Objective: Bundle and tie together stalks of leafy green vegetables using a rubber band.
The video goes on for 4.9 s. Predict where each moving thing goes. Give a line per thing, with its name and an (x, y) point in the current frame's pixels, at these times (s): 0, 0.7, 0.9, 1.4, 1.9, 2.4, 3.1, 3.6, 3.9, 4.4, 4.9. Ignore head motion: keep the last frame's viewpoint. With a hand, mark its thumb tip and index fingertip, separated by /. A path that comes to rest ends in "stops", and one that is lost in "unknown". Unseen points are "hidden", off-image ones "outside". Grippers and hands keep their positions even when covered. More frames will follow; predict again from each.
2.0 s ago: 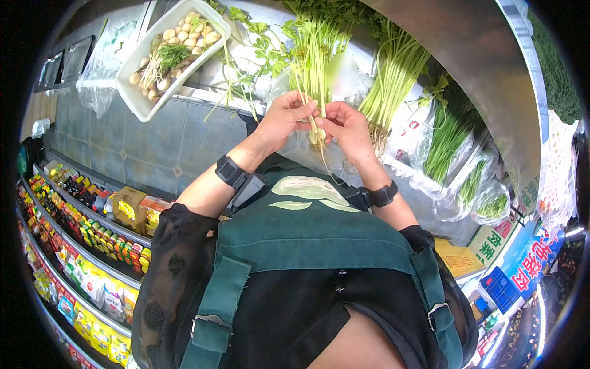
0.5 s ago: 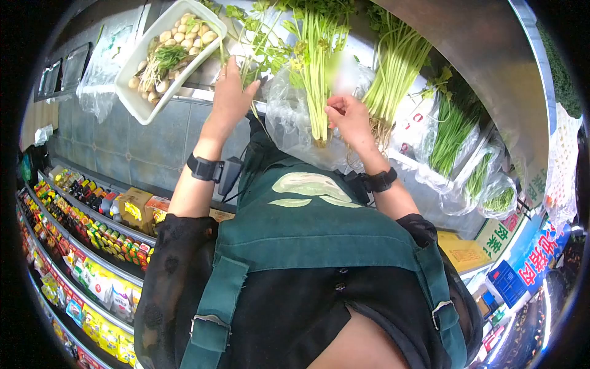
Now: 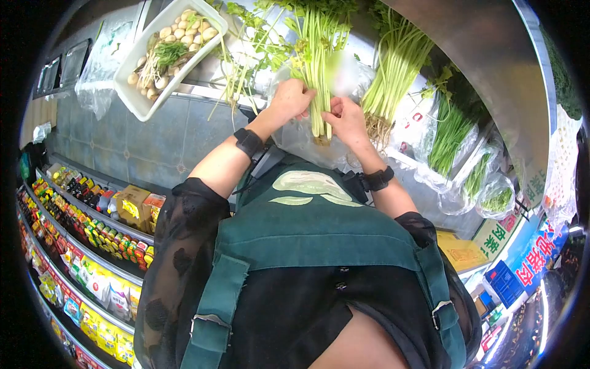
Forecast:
celery stalk with yellowish leaves: hidden (296, 76) (289, 72) (226, 43) hidden hidden hidden hidden hidden hidden hidden
thin leafy celery stalk: hidden hidden hidden hidden (301, 79) (281, 91) hidden hidden hidden hidden hidden
left hand: (314, 93)/(305, 102) (299, 81)/(305, 94) (293, 89)/(300, 100) (249, 60)/(240, 54) (315, 95)/(313, 104) (284, 101)/(289, 106) (276, 87)/(267, 75) (310, 100)/(310, 102) (317, 100)/(319, 103) (311, 99)/(319, 95) (315, 109)/(320, 104)
right hand: (324, 113)/(331, 106) (311, 113)/(305, 117) (308, 113)/(304, 119) (329, 105)/(319, 112) (323, 107)/(313, 113) (353, 88)/(342, 92) (322, 116)/(323, 110) (318, 116)/(330, 118) (327, 111)/(326, 113) (330, 103)/(327, 106) (323, 112)/(324, 116)

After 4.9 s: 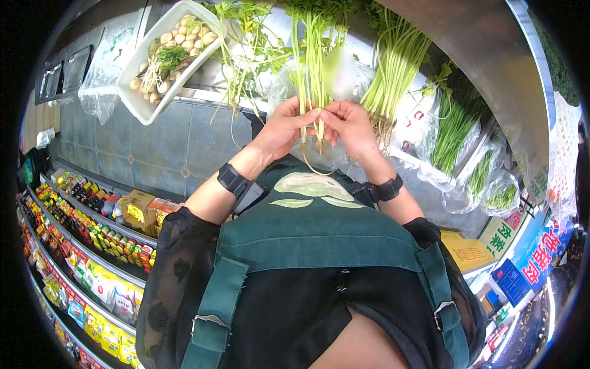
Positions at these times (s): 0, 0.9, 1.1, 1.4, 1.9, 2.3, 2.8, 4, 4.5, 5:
bunch of celery with roots: (313, 61) (308, 66) (305, 66) (293, 65) (291, 64) (306, 62) stops
long pale celery stalk: hidden (357, 97) (384, 91) (348, 46) (213, 58) stops
thin celery stalk: hidden hidden hidden hidden hidden hidden hidden hidden (339, 109) (304, 97)
left hand: (315, 109)/(319, 104) (304, 102)/(312, 103) (302, 100)/(309, 102) (298, 105)/(305, 103) (304, 106)/(303, 102) (312, 102)/(308, 99) (319, 98)/(325, 98) (310, 104)/(315, 101) (317, 98)/(321, 98) (318, 99)/(322, 99)
right hand: (323, 112)/(324, 115) (333, 119)/(333, 120) (343, 123)/(341, 120) (325, 106)/(331, 107) (323, 101)/(327, 101) (326, 114)/(328, 113) (330, 115)/(331, 114) (317, 123)/(319, 131) (332, 124)/(332, 128) (316, 109)/(316, 102)

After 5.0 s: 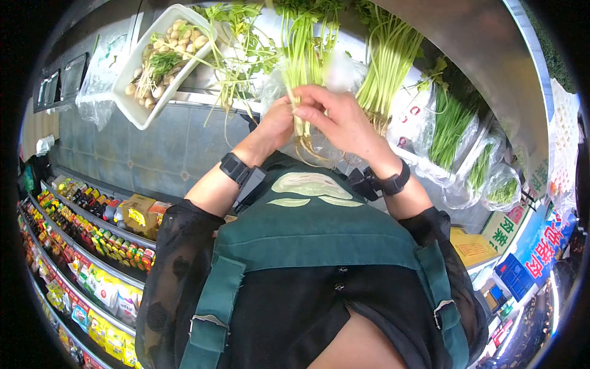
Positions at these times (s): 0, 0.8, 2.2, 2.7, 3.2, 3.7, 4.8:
thin celery stalk: hidden hidden (321, 91) (280, 90) hidden hidden hidden
left hand: (309, 97)/(314, 97) (311, 96)/(312, 93) (299, 91)/(305, 92) (305, 97)/(312, 90) (311, 96)/(315, 93) stops
right hand: (304, 107)/(305, 100) (320, 107)/(318, 102) (317, 122)/(322, 125) (288, 119)/(286, 107) (330, 103)/(339, 101) (315, 110)/(328, 105) (318, 114)/(324, 118)

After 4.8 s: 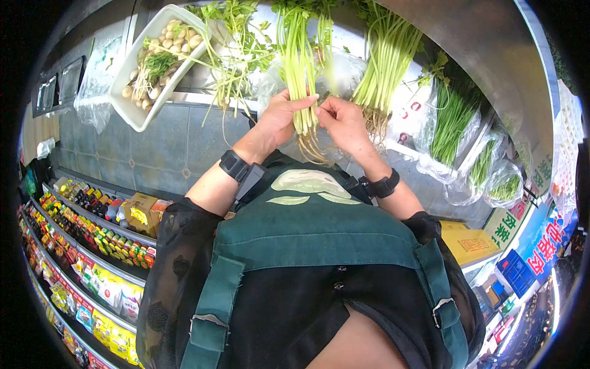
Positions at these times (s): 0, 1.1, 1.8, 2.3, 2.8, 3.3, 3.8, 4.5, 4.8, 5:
bunch of celery with roots: (299, 65) (295, 71) (291, 64) (292, 65) (297, 65) (297, 63) (295, 58) (361, 43) (419, 86) (482, 108)
left hand: (312, 95)/(313, 90) (311, 100)/(314, 93) (302, 97)/(308, 95) (309, 93)/(313, 90) (314, 95)/(314, 88) (313, 98)/(315, 92) (310, 98)/(315, 87) (279, 22)/(312, 36) (273, 7)/(287, 15) outside/(266, 3)
right hand: (316, 111)/(322, 116) (323, 104)/(331, 100) (334, 104)/(341, 103) (323, 100)/(320, 100) (318, 113)/(321, 112) (329, 120)/(334, 122) (307, 88)/(306, 68) (377, 129)/(374, 108) (452, 213)/(446, 174) (496, 270)/(498, 231)

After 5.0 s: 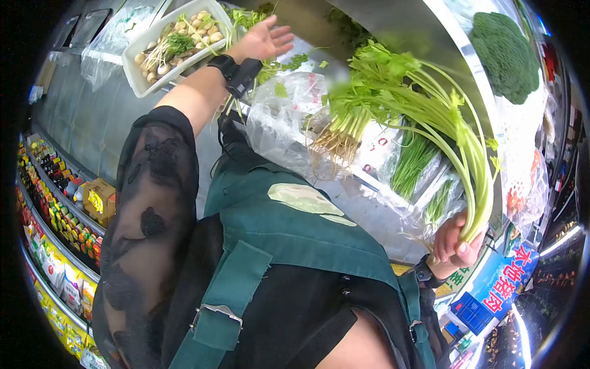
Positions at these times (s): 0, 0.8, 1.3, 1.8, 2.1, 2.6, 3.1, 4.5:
bunch of celery with roots: (438, 118) (422, 135) (358, 160) (380, 200) (364, 215) (376, 187) (385, 189) (429, 169)
thin leafy celery stalk: hidden hidden hidden hidden hidden (320, 145) (368, 151) (407, 294)
left hand: (276, 16)/(285, 25) (307, 165)/(329, 148) (275, 113)/(281, 92) (282, 131)/(293, 118) (304, 182)/(315, 172) (289, 128)/(298, 117) (327, 161)/(335, 151) (355, 275)/(388, 303)
right hand: (462, 244)/(457, 213) (468, 277)/(458, 234) (423, 275)/(434, 255) (436, 297)/(453, 277) (429, 305)/(447, 285) (417, 280)/(432, 257) (416, 272)/(428, 240) (424, 179)/(420, 179)

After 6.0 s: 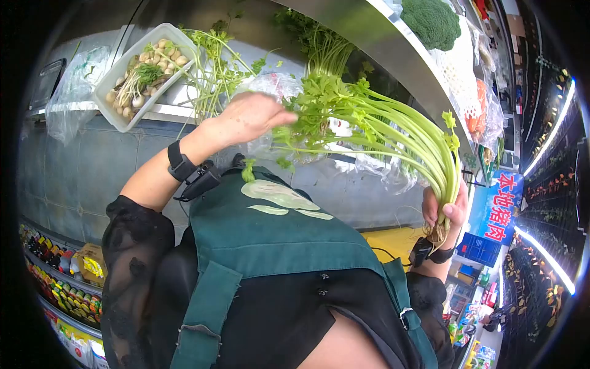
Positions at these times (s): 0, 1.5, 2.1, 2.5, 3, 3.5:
bunch of celery with roots: (396, 118) (376, 110) (355, 101) (345, 100) (342, 100) (335, 96)
left hand: (292, 117)/(279, 114) (363, 108)/(370, 121) (339, 115)/(341, 108) (334, 124)/(333, 102) (324, 121)/(325, 97) (329, 126)/(328, 98)
right hand: (450, 203)/(433, 164) (387, 158)/(374, 130) (364, 147)/(362, 128) (341, 142)/(345, 125) (346, 139)/(354, 121) (329, 141)/(338, 120)

